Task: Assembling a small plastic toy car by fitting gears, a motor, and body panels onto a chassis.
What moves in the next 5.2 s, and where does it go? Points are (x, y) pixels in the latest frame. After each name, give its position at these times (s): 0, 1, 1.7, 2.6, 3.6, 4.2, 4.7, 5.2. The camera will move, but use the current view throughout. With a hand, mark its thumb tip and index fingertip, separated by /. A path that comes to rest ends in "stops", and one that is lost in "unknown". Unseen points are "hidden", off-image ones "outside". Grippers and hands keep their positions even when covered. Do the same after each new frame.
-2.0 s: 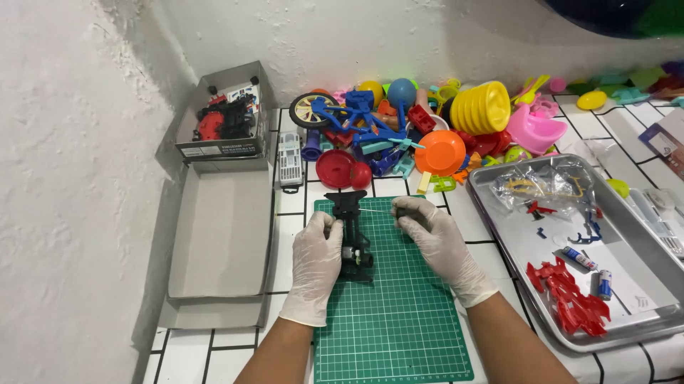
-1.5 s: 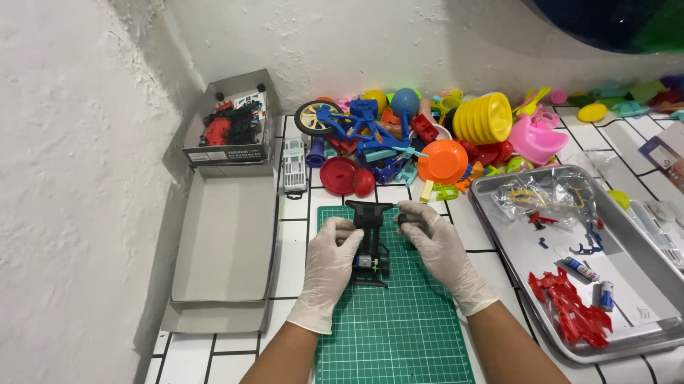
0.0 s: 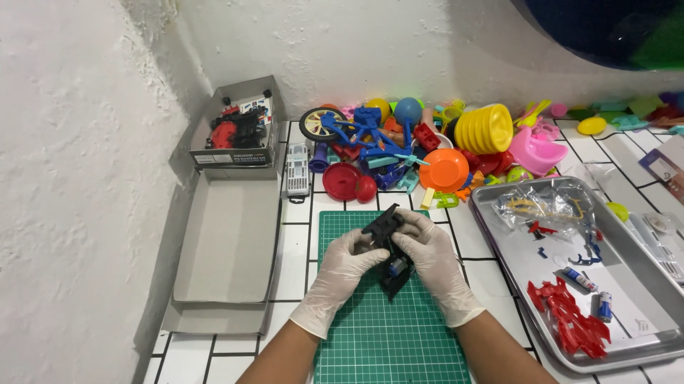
black toy car chassis: (391, 251) (357, 217) (345, 216) (355, 220) (353, 221) (356, 222) (362, 226) (361, 226)
small black wheel: hidden (416, 247) (382, 239) (384, 241) (382, 242) (385, 245) (391, 250) (390, 249)
left hand: (401, 251)/(385, 240) (341, 219)/(350, 199) (351, 225)/(345, 202) (369, 235)/(361, 207) (368, 234)/(362, 208) (370, 237)/(365, 215) (376, 241)/(371, 219) (373, 239)/(370, 219)
right hand: (391, 235)/(396, 209) (419, 230)/(410, 217) (383, 251)/(375, 230) (380, 254)/(378, 232) (381, 249)/(378, 229) (388, 246)/(381, 235) (391, 246)/(385, 239) (385, 240)/(384, 243)

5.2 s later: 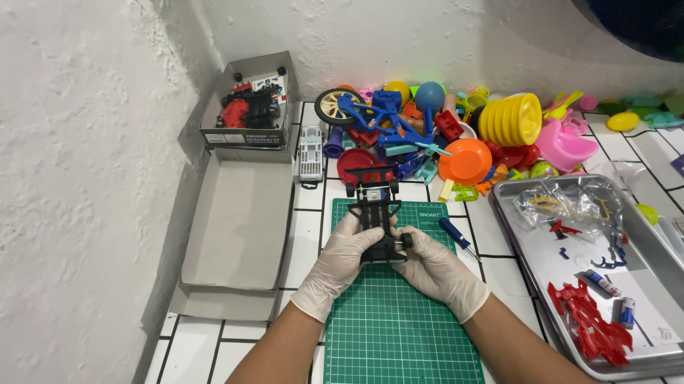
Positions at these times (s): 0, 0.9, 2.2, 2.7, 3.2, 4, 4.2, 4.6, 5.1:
small black wheel: (406, 241) (404, 242) (399, 243) (397, 230) stops
left hand: (389, 230)/(386, 209) (390, 233)/(387, 210) (388, 229)/(387, 211) (376, 213)/(377, 207) (378, 218)/(373, 210) stops
right hand: (401, 232)/(399, 235) (398, 235)/(396, 241) (400, 235)/(392, 238) (395, 239)/(391, 217) (403, 231)/(396, 213) (415, 222)/(407, 229) (392, 240)/(392, 215) (414, 224)/(412, 244) (407, 227)/(401, 205)

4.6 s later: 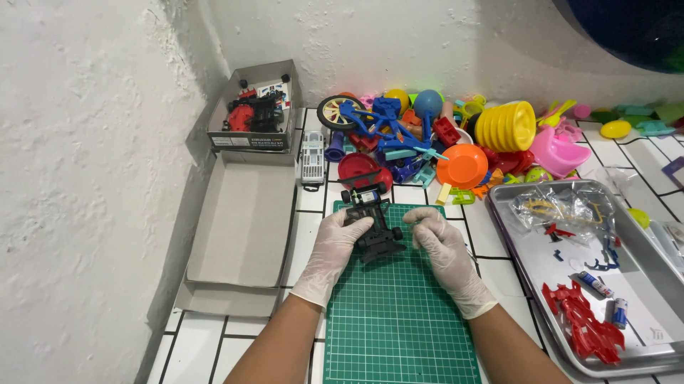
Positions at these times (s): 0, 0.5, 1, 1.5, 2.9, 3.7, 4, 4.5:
black toy car chassis: (371, 217) (373, 217) (370, 217) (371, 217) (404, 200) (395, 269) (397, 262) (387, 247)
black wheel with metal axle: hidden hidden hidden hidden (420, 230) (429, 259) (427, 244) (412, 230)
small black wheel: (397, 233) (398, 234) (395, 233) (396, 234) (432, 192) (397, 235) (390, 227) (382, 214)
left hand: (382, 220)/(375, 211) (383, 219)/(376, 211) (378, 218)/(372, 210) (381, 218)/(374, 213) (386, 232)/(392, 213) (406, 256)/(414, 246) (399, 245)/(404, 234) (385, 233)/(385, 224)
right hand: (415, 226)/(413, 245) (408, 228)/(403, 207) (423, 222)/(411, 218) (429, 220)/(413, 220) (433, 211)/(425, 201) (411, 238)/(413, 240) (412, 221)/(404, 217) (401, 240)/(409, 196)

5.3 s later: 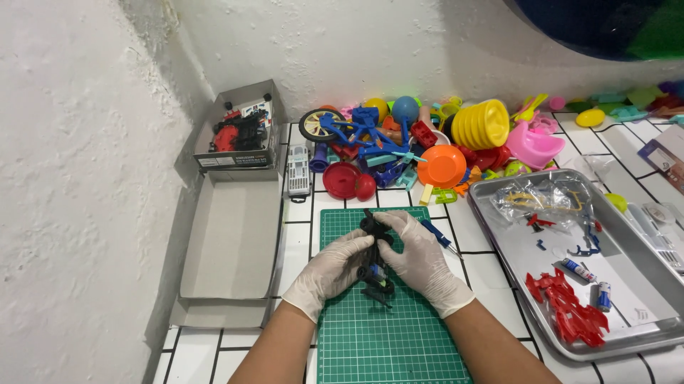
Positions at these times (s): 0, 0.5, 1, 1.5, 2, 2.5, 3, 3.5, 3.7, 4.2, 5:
black toy car chassis: (375, 257) (373, 256) (362, 245) (363, 245) (363, 248) (362, 249) (361, 252) (362, 251) (361, 251) (357, 245) (353, 271)
black wheel with metal axle: (386, 239) (385, 231) (384, 223) (386, 223) (388, 227) (386, 230) (389, 233) (389, 232) (387, 232) (378, 222) (372, 244)
small black wheel: (367, 224) (365, 222) (349, 217) (349, 216) (353, 217) (351, 218) (354, 219) (352, 219) (351, 218) (341, 215) (335, 244)
left hand: (379, 239)/(375, 231) (377, 237)/(374, 229) (364, 231)/(367, 219) (363, 229)/(365, 214) (365, 232)/(367, 215) (362, 231)/(365, 217) (365, 237)/(369, 224) (364, 237)/(369, 224) (362, 237)/(366, 226) (356, 232)/(358, 221) (351, 258)/(355, 249)
right hand: (378, 243)/(373, 217) (382, 241)/(374, 220) (389, 232)/(386, 213) (387, 227)/(394, 213) (405, 217)/(405, 201) (389, 230)/(394, 200) (401, 220)/(397, 199) (393, 237)/(389, 201) (399, 236)/(392, 201) (401, 220)/(398, 228) (417, 225)/(409, 212)

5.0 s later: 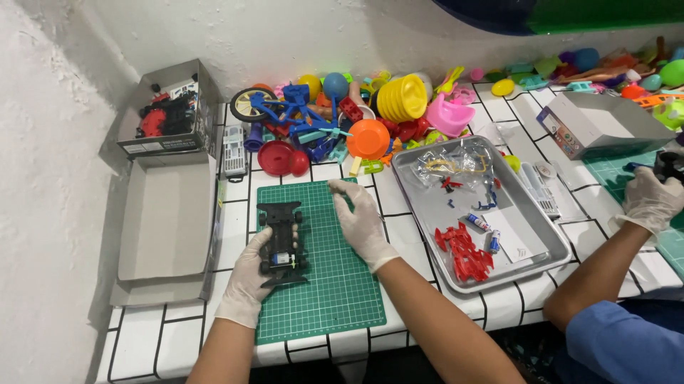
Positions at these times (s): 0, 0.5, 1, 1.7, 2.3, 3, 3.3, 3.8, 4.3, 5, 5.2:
black toy car chassis: (282, 242) (282, 241) (280, 240) (280, 241) (279, 243) (284, 248) (283, 243) (289, 242) (285, 233) (275, 225) (275, 225)
red toy car body shell: (464, 252) (464, 252) (457, 251) (438, 203) (345, 217) (329, 235) (327, 231) (339, 242) (361, 238) (332, 251) (315, 254)
left hand: (278, 230)/(283, 222) (271, 227)/(292, 222) (271, 227)/(287, 221) (270, 226)/(287, 221) (269, 227)/(301, 221) (272, 231)/(295, 235) (272, 227)/(288, 233) (277, 228)/(283, 232) (285, 220)/(273, 243) (325, 261)/(325, 235) (309, 253)/(318, 244)
right hand: (335, 196)/(327, 186) (464, 255)/(466, 242) (456, 273)/(467, 263) (456, 213)/(437, 210) (376, 224)/(343, 220) (353, 242)/(336, 240) (368, 239)/(359, 230) (360, 245)/(360, 229) (385, 251)/(391, 236) (361, 267)/(366, 250) (361, 263)/(362, 241)

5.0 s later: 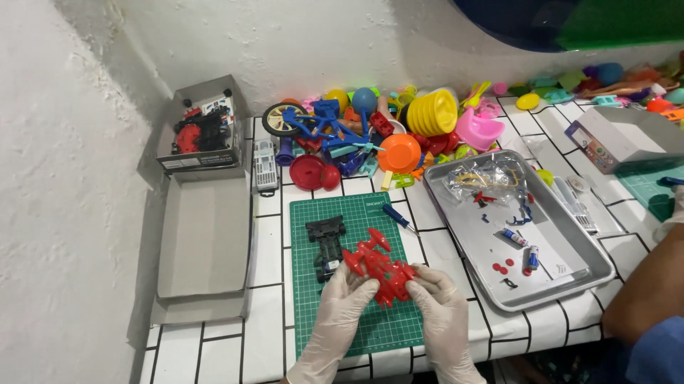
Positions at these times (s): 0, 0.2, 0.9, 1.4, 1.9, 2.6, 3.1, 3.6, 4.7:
red toy car body shell: (378, 268) (361, 271) (323, 274) (334, 264) (365, 258) (361, 254) (364, 260) (362, 259) (366, 264)
small red plastic part: (482, 198) (482, 198) (485, 195) (483, 218) (389, 279) (399, 285) (407, 289) (400, 318) (402, 324)
left hand: (379, 280)/(372, 253) (357, 270)/(364, 261) (311, 264)/(320, 251) (329, 260)/(336, 249) (367, 259)/(374, 245) (369, 264)/(371, 242) (364, 267)/(365, 244) (363, 264)/(366, 242) (375, 274)/(376, 256)
right hand: (409, 285)/(411, 267) (409, 281)/(406, 257) (493, 198)/(487, 199) (494, 225)/(489, 222) (400, 276)/(387, 279) (382, 281)/(380, 273) (413, 293)/(410, 282) (408, 311)/(402, 302) (407, 314)/(412, 306)

